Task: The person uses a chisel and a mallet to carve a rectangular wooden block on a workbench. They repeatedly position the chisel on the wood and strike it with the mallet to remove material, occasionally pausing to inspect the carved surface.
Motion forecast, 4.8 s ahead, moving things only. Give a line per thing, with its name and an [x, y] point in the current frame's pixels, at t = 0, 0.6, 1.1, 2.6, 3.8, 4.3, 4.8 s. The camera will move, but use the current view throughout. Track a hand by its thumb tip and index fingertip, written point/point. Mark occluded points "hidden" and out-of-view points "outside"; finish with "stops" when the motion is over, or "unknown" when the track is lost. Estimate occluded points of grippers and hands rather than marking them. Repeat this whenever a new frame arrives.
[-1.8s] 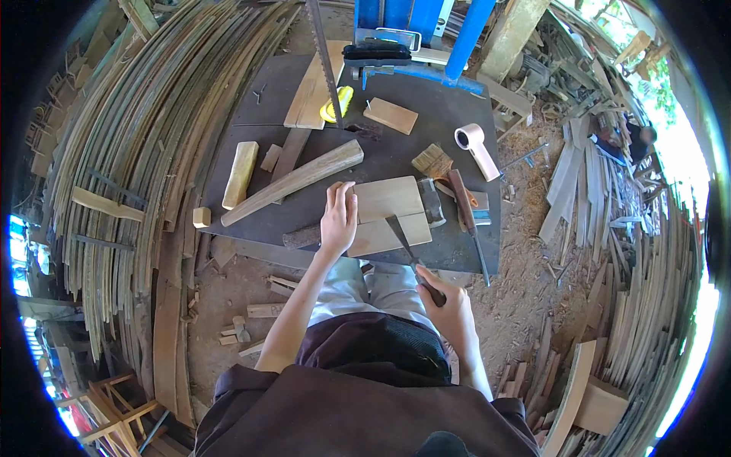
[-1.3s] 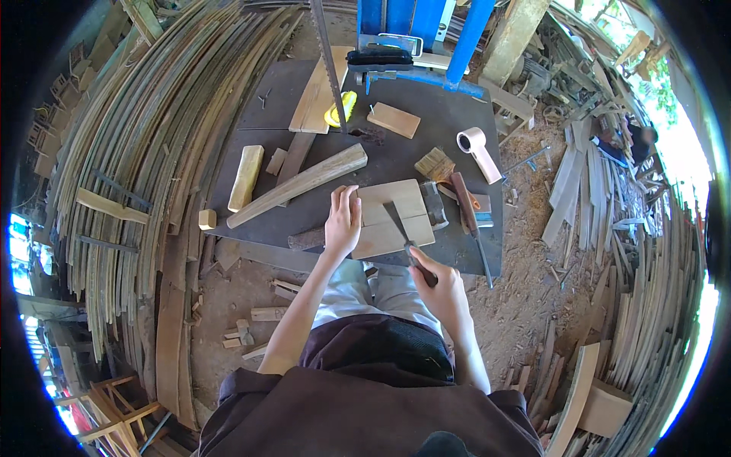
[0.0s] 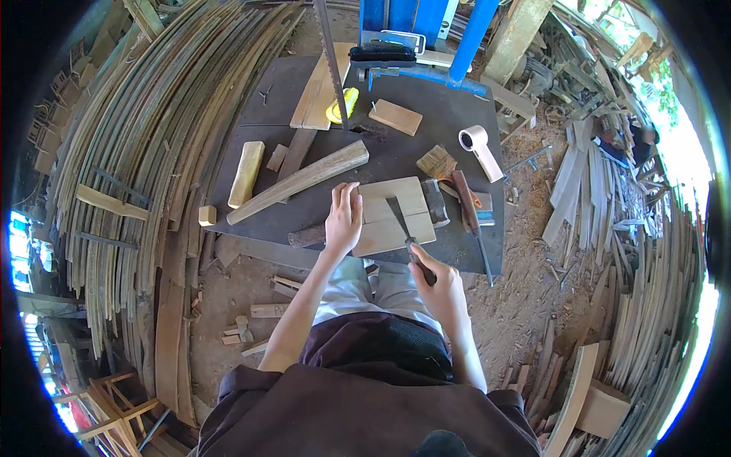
wide rectangular wooden block: [389, 216] [391, 216] [390, 215] [390, 218] [394, 260] [393, 248] [390, 241]
flat chisel with dark wooden handle: [411, 243] [416, 258] [418, 264] [468, 279] [474, 269] [481, 275] [479, 267]
left hand: [359, 198]/[356, 184] [359, 198]/[355, 185] [360, 198]/[355, 184] [361, 196]/[352, 190] [362, 275]/[375, 256] [417, 261]/[410, 245] [369, 254]/[367, 233]
right hand: [414, 266]/[415, 247] [422, 283]/[422, 263] [425, 288]/[425, 268] [475, 301]/[477, 284] [480, 296]/[484, 278] [488, 299]/[491, 282] [485, 294]/[486, 276]

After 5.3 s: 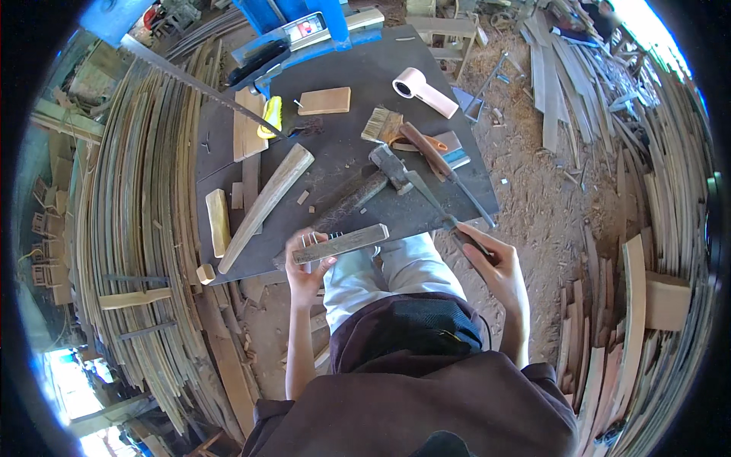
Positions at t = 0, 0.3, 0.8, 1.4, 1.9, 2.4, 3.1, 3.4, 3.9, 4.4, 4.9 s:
wide rectangular wooden block: [340, 244] [341, 244] [345, 239] [343, 234] stops
flat chisel with dark wooden handle: [450, 222] [443, 239] [446, 242] [451, 248] [443, 244] [431, 205] [421, 214] [416, 215] [415, 214] [423, 208] [424, 215]
left hand: [337, 262]/[310, 231] [349, 264]/[285, 238] [371, 242]/[347, 224] [370, 232]/[340, 225] [368, 229]/[338, 222] [368, 225]/[341, 220] [371, 228]/[337, 225] [370, 230]/[339, 222] [368, 227]/[335, 221] [370, 226]/[345, 212] [367, 227]/[345, 214]
right hand: [466, 251]/[463, 228] [459, 264]/[457, 239] [461, 266]/[463, 243] [469, 261]/[459, 250] [450, 263]/[448, 249] [406, 205]/[415, 197] [443, 180]/[442, 198] [435, 183]/[436, 198] [422, 179]/[426, 193] [444, 170]/[444, 192] [454, 178]/[452, 195]

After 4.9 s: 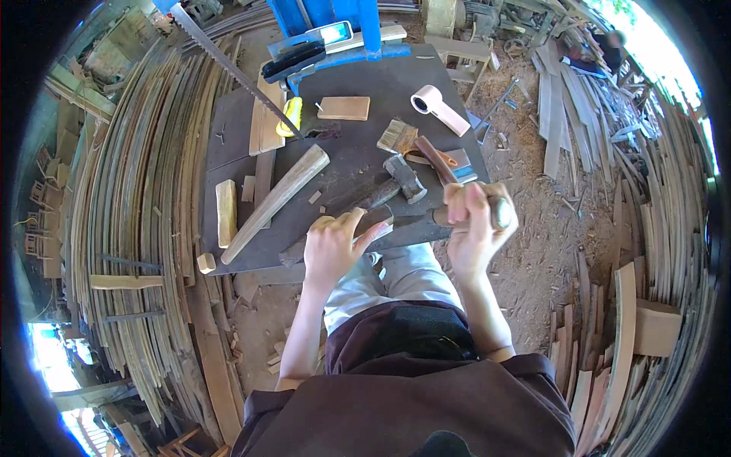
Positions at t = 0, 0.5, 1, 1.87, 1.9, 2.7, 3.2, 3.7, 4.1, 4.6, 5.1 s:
wide rectangular wooden block: [352, 230] [355, 228] [354, 228] [356, 229] [356, 229] [364, 224] [358, 218] [360, 216] [361, 218] [363, 218] [359, 213]
flat chisel with dark wooden handle: [442, 216] [433, 214] [437, 218] [432, 222] [433, 221] [442, 219] [448, 203] [436, 196] [437, 202] [437, 208] [435, 201]
left hand: [380, 228]/[359, 215] [388, 231]/[361, 217] [385, 228]/[358, 216] [388, 231]/[360, 216] [388, 231]/[359, 216] [392, 222]/[368, 214] [381, 213]/[355, 204] stops
right hand: [472, 185]/[469, 200] [451, 186]/[450, 199] [463, 190]/[462, 206] [405, 210]/[418, 217] [405, 208]/[418, 216] [413, 210]/[425, 219] [467, 178]/[472, 199] [448, 169]/[452, 183] [457, 176]/[458, 193] [458, 183]/[462, 202] [445, 177]/[445, 189]

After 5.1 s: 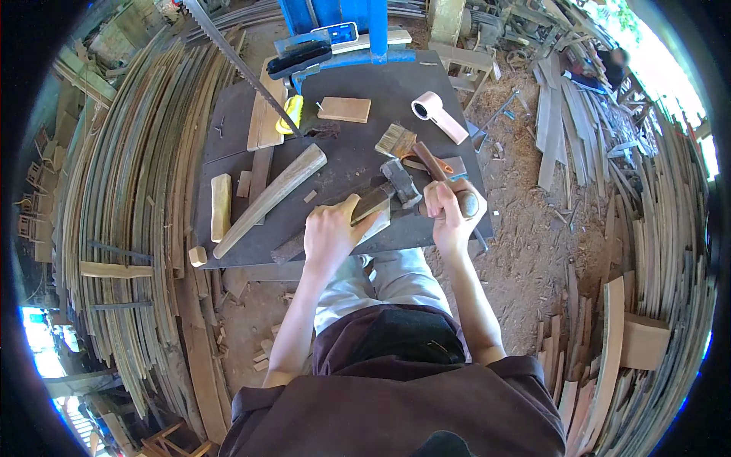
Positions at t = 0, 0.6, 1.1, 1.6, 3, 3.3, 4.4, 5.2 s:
wide rectangular wooden block: [353, 216] [352, 220] [354, 223] [355, 225] [371, 192] [369, 194] [365, 216] [362, 214]
flat chisel with dark wooden handle: [429, 208] [429, 213] [435, 217] [429, 222] [431, 219] [426, 207] [468, 225] [446, 213]
left hand: [380, 217]/[354, 207] [380, 217]/[353, 210] [381, 218]/[355, 216] [384, 222]/[357, 216] [368, 239]/[379, 225] [371, 231]/[346, 204] [394, 222]/[384, 196] [400, 213]/[383, 191]
right hand: [440, 185]/[439, 197] [443, 189]/[447, 205] [463, 198]/[461, 211] [447, 200]/[449, 216] [401, 202]/[409, 183] [400, 204]/[407, 183] [455, 209]/[461, 218] [468, 191]/[471, 209]

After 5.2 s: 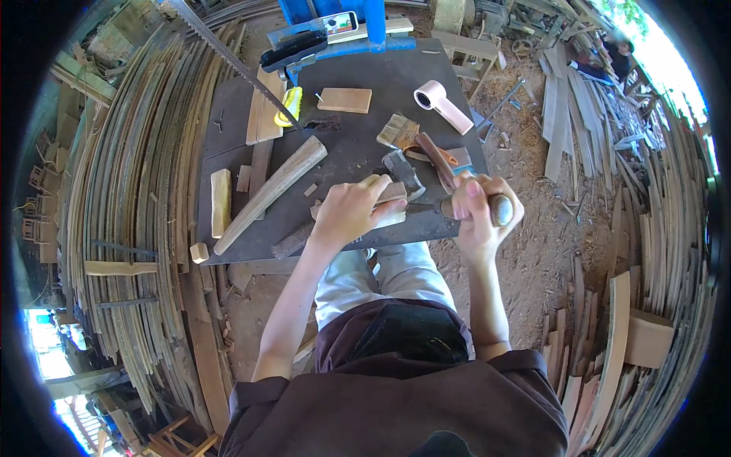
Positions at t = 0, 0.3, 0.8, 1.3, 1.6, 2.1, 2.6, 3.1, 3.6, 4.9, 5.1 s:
right hand: [473, 185]/[477, 205] [486, 179]/[485, 198] [463, 182]/[462, 190] [483, 180]/[482, 196] [481, 187]/[478, 198] [472, 191]/[467, 204] [469, 196]/[471, 209] [480, 192]/[477, 204] [469, 193]/[470, 206] [480, 187]/[478, 208] [466, 181]/[465, 194]

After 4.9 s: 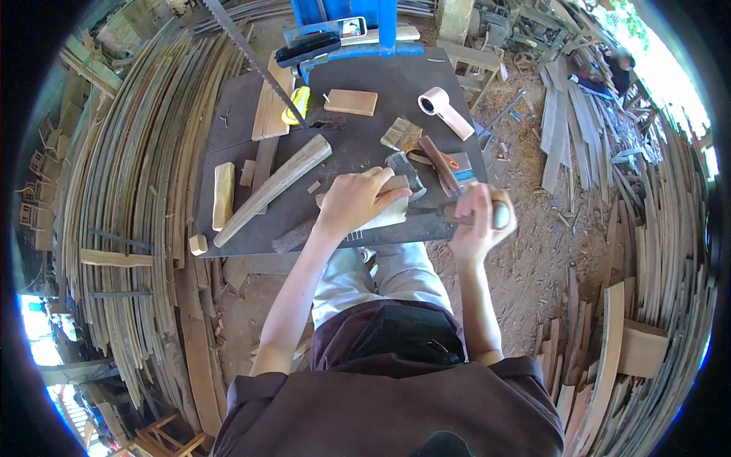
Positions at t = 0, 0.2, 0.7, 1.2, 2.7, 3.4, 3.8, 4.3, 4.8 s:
wide rectangular wooden block: [368, 203] [368, 202] [368, 204] [368, 200] [370, 191] [368, 193] [385, 199] [398, 213] [394, 213]
flat chisel with dark wooden handle: [452, 211] [448, 210] [447, 212] [441, 210] [449, 244] [425, 203] [475, 210] [483, 221] [479, 212]
left hand: [406, 196]/[388, 177] [407, 194]/[387, 176] [408, 196]/[388, 177] [407, 192]/[388, 175] [395, 253]/[421, 239] [384, 204]/[373, 169] [403, 211]/[392, 186] [417, 220]/[403, 198] [417, 220]/[399, 194]
right hand: [481, 185]/[478, 205] [467, 179]/[466, 192] [467, 185]/[462, 194] [450, 186]/[447, 192] [423, 189]/[421, 186] [392, 210]/[401, 186] [452, 192]/[454, 199] [525, 207]/[513, 229] [520, 199]/[509, 216]

